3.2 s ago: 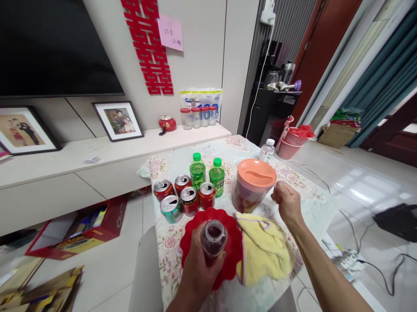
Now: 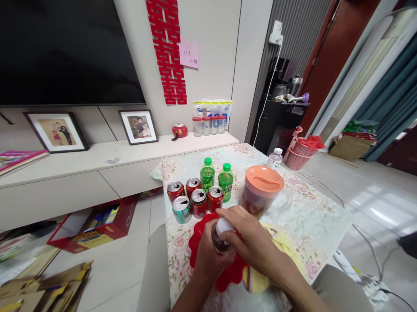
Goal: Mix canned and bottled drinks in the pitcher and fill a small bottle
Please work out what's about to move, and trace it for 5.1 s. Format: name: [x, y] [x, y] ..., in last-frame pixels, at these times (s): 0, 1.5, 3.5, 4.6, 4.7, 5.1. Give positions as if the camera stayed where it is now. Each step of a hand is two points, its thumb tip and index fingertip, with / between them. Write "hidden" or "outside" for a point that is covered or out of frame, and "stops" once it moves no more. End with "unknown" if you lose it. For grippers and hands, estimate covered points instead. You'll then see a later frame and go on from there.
small clear bottle of dark drink: [221, 237] [223, 240] hidden hidden [217, 239] [214, 242]
white bottle cap: [224, 226] [226, 229] hidden hidden [219, 226] [215, 228]
yellow cloth: [275, 257] [275, 257] [227, 237] [217, 236] [228, 240] [227, 242]
right hand: [225, 232]/[214, 215] [227, 235]/[220, 214] [222, 211]/[216, 219] [227, 238]/[228, 217] [227, 233]/[227, 216] [223, 230]/[215, 224]

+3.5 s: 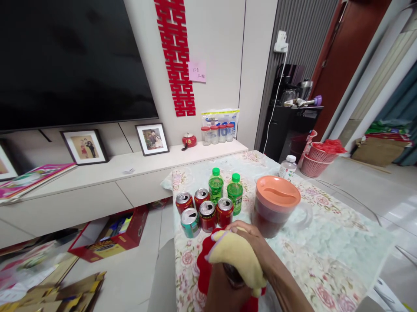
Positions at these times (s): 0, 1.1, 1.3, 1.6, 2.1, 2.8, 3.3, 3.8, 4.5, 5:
white bottle cap: hidden hidden [230, 242] [225, 245] [224, 242] [220, 242] [219, 243] [228, 247] [231, 245] [221, 242]
yellow cloth: [238, 257] [227, 254] [241, 260] [239, 262] [235, 266] [251, 252] [246, 246] [238, 251] [248, 252] [251, 247]
right hand: [233, 227]/[226, 235] [239, 258]/[239, 234] [238, 253]/[238, 232] [234, 248]/[226, 240] [237, 266]/[232, 244] [240, 254]/[232, 237] [240, 273]/[233, 263] [245, 254]/[237, 247] [248, 242]/[236, 242] [239, 250]/[231, 251]

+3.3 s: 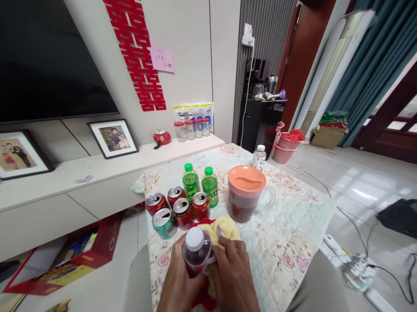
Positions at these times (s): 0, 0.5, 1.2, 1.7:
small clear bottle of dark drink: [196, 253] [199, 254] [205, 251] [198, 252]
white bottle cap: [194, 238] [202, 241] [205, 238] [197, 238]
yellow cloth: [222, 236] [209, 243] [223, 241] [226, 236]
left hand: [206, 261]/[191, 238] [214, 257]/[196, 232] [214, 263]/[198, 229] [203, 272]/[191, 232]
right hand: [215, 262]/[208, 255] [215, 244]/[208, 239] [221, 231]/[211, 234] [215, 241]/[207, 244]

